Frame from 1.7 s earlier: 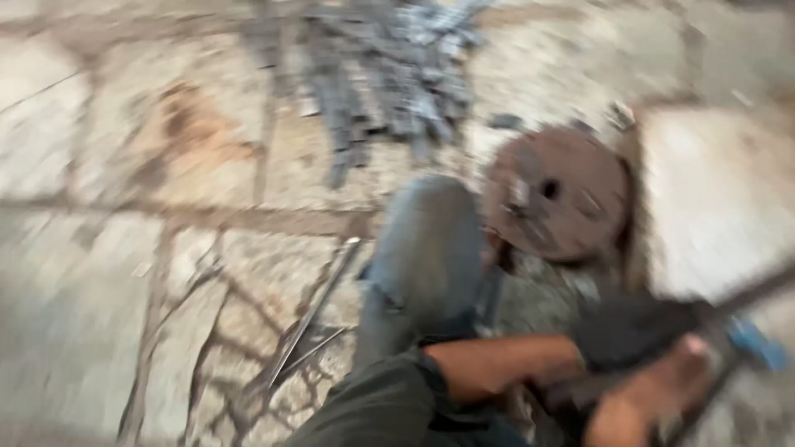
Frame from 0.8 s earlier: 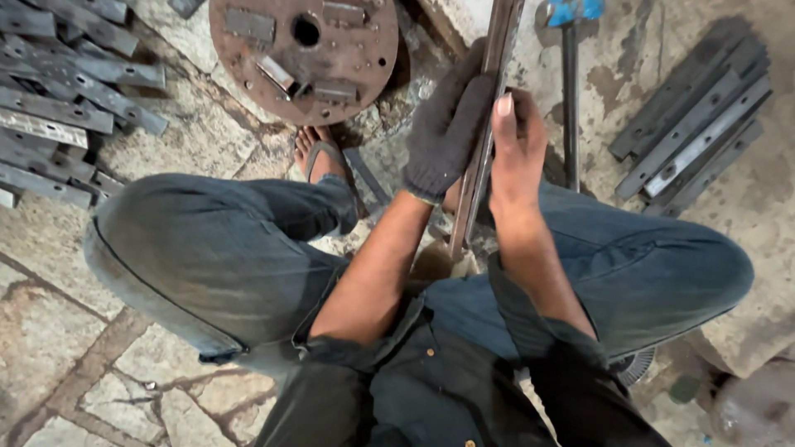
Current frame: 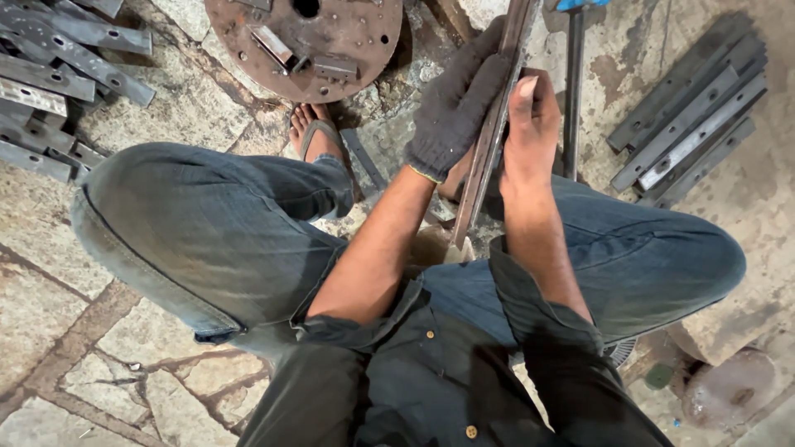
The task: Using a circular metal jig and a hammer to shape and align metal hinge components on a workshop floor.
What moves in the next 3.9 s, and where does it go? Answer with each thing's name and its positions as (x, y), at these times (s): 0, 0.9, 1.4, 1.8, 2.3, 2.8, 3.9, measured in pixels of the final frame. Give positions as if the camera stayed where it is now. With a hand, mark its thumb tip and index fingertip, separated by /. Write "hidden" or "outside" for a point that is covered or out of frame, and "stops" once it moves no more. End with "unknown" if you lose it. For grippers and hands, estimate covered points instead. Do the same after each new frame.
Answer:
long rusty metal bar: (496, 106) (484, 91) (491, 89) (522, 96) (515, 103) (511, 105) (508, 105)
flat steel strip with holes: (511, 87) (519, 82) (536, 87) (533, 92) (529, 98) (528, 95) (524, 93)
left hand: (496, 68)/(492, 24) (494, 60)/(490, 21) (498, 66)/(491, 27) (526, 83)/(520, 39) (525, 86)/(520, 41) (514, 93)/(521, 58) (512, 93)/(521, 63)
right hand: (531, 84)/(514, 89) (522, 91)/(505, 76) (535, 86)/(530, 64) (541, 88)/(512, 90) (553, 88)/(528, 115) (553, 86)/(528, 119) (545, 89)/(535, 73)

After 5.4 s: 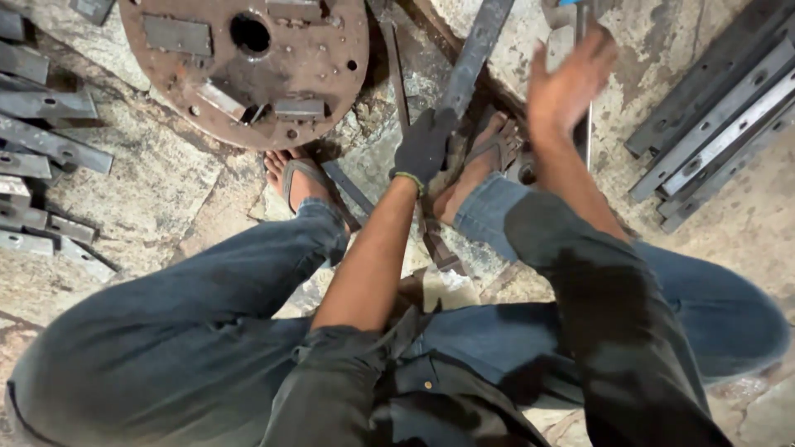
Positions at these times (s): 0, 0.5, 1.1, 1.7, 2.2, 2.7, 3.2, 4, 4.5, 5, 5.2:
flat steel strip with holes: (473, 56) (483, 39) (482, 37) (483, 30) (492, 15) (503, 21) (495, 47) (505, 60) (554, 50) (556, 42) (540, 33)
blue-headed hammer with steel handle: (584, 68) (569, 49) (541, 21) outside (565, 37) (572, 22) (564, 11) (588, 54) (620, 76) stops
left hand: (455, 114)/(441, 115) (472, 65)/(465, 72) (458, 84)/(448, 99) (447, 101)/(436, 116) (470, 55)/(458, 63) (477, 67)/(465, 76) (454, 124)/(445, 140) (496, 151)/(491, 156) (555, 121)/(538, 108) (547, 119)/(549, 102) (547, 112)/(526, 105)
right hand: (542, 45)/(596, 30) (556, 63)/(554, 73) (535, 28)/(545, 52) outside/(567, 17) (557, 45)/(566, 71) (563, 38)/(565, 66) (555, 15)/(559, 54) (589, 76)/(600, 75) (563, 87)/(527, 81) (555, 73)/(525, 66) (542, 72)/(529, 59)

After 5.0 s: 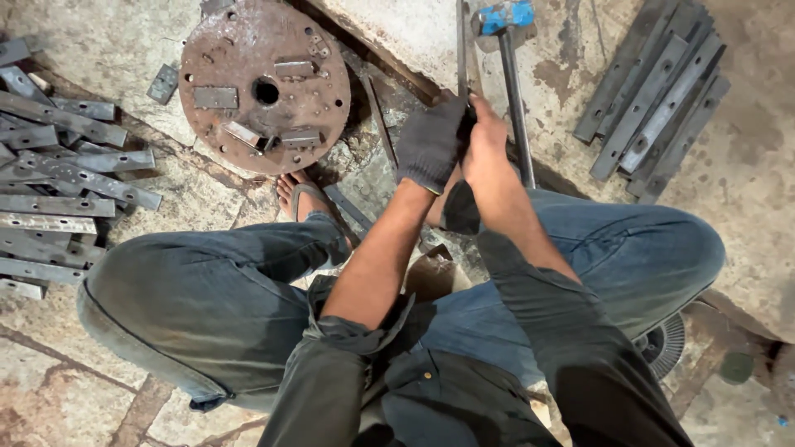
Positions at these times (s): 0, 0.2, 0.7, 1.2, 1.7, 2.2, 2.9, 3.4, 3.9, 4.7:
long rusty metal bar: (393, 161) (393, 161) (393, 161) (393, 161) (393, 161) (393, 161) (393, 161) (362, 159) (377, 162) (406, 175)
flat steel strip with holes: (462, 68) (454, 67) (431, 87) (437, 84) (451, 72) (449, 68) (449, 65) (422, 119) hidden hidden
blue-headed hammer with steel handle: (513, 81) (513, 81) (504, 94) (489, 82) (507, 33) (491, 49) (519, 103) stops
left hand: (464, 114)/(464, 104) (463, 110)/(453, 113) (411, 147)/(418, 167) (421, 125)/(418, 140) (432, 91)/(430, 114) (430, 92)/(428, 116) (432, 122)/(432, 139) (369, 162)/(396, 175) (403, 184)/(395, 174) (408, 177)/(402, 191)
right hand: (474, 94)/(453, 94) (467, 97)/(460, 93) (501, 134)/(531, 128) (483, 111)/(487, 124) (487, 33)/(497, 41) (476, 58)/(493, 74) (501, 117)/(521, 112) (414, 139)/(416, 132) (172, 287)/(148, 226) (584, 121)/(610, 107)

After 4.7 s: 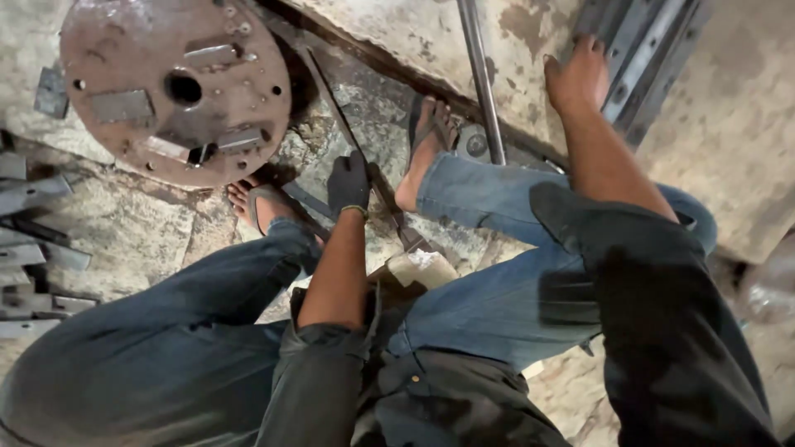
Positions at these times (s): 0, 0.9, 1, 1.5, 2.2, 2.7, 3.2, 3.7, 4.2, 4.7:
long rusty metal bar: (354, 149) (359, 138) (362, 141) (366, 122) (375, 213) (384, 192) (388, 191) (389, 195) (390, 202) (379, 204)
flat steel strip with holes: (596, 25) (603, 35) (595, 49) (566, 7) (414, 148) (411, 137) (411, 146) (415, 145) (413, 158) (441, 154)
left hand: (357, 151)/(355, 165) (366, 153)/(352, 155) (370, 161)/(353, 163) (370, 115)/(362, 107) (373, 164)/(366, 123) (378, 147)/(373, 108) (377, 141)/(373, 105) (381, 143)/(375, 105) (380, 144)/(375, 116) (369, 144)/(367, 110)
right hand: (548, 59)/(577, 39) (603, 81)/(622, 77) (602, 68)/(618, 67) outside (416, 200)/(423, 163) (412, 185)/(419, 149) (412, 184)/(416, 147) (412, 181)/(416, 147) (410, 182)/(414, 147) (429, 188)/(435, 148)

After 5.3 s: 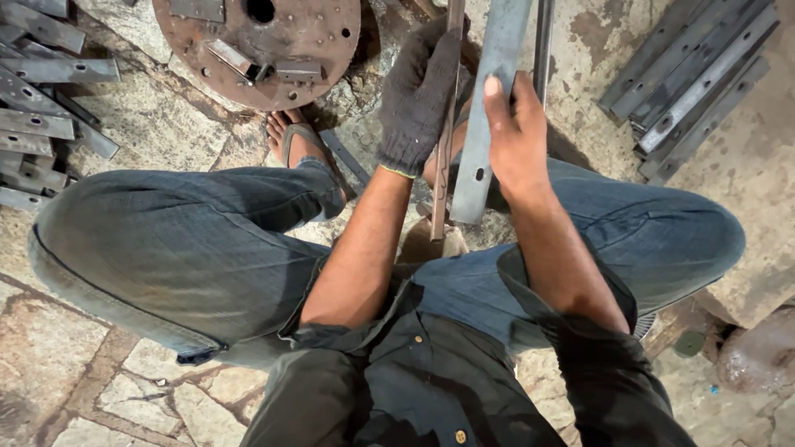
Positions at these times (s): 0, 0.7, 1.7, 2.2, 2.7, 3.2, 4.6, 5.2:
long rusty metal bar: (451, 81) (466, 89) (466, 102) (468, 104) (468, 100) (412, 100) (397, 75) (397, 75)
flat steel strip with holes: (498, 62) (494, 65) (498, 78) (501, 77) (498, 77) (483, 76) outside outside
blue-headed hammer with steel handle: (544, 37) (544, 37) (544, 37) (544, 37) (544, 37) (544, 37) (526, 12) outside
left hand: (454, 46)/(457, 23) (465, 56)/(465, 29) (471, 60)/(473, 37) (474, 62)/(477, 43) (473, 62)/(473, 39) (422, 98)/(412, 93) (448, 7)/(449, 44) (453, 9)/(458, 61)
right hand: (494, 85)/(487, 93) (491, 83)/(484, 91) (483, 93)/(476, 84) (485, 96)/(479, 90) (488, 94)/(478, 80) (476, 93)/(474, 97) (530, 55)/(535, 73) (506, 37)/(513, 59)

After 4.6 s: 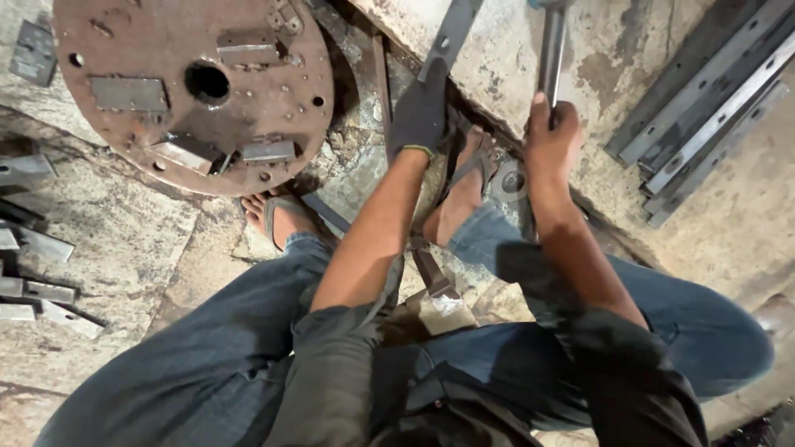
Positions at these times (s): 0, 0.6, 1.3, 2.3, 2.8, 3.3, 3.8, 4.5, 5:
flat steel strip with holes: (455, 25) (453, 22) (457, 18) (459, 12) (466, 6) (458, 8) (463, 4) (461, 1) outside
blue-headed hammer with steel handle: (549, 81) (523, 55) (515, 55) outside outside outside (559, 23) outside (586, 77)
left hand: (438, 46)/(437, 75) (442, 42)/(450, 99) (447, 51)/(449, 98) (449, 52)/(446, 102) (450, 51)/(450, 100) (445, 50)/(439, 97) (445, 50)/(436, 91) (446, 46)/(440, 90) (450, 51)/(429, 80)
right hand: (540, 94)/(545, 111) (515, 90)/(522, 105) (508, 82)/(527, 102) outside/(553, 38) outside/(568, 4) (535, 14)/(547, 49) (542, 50)/(541, 76) outside/(539, 38) (569, 103)/(595, 116)

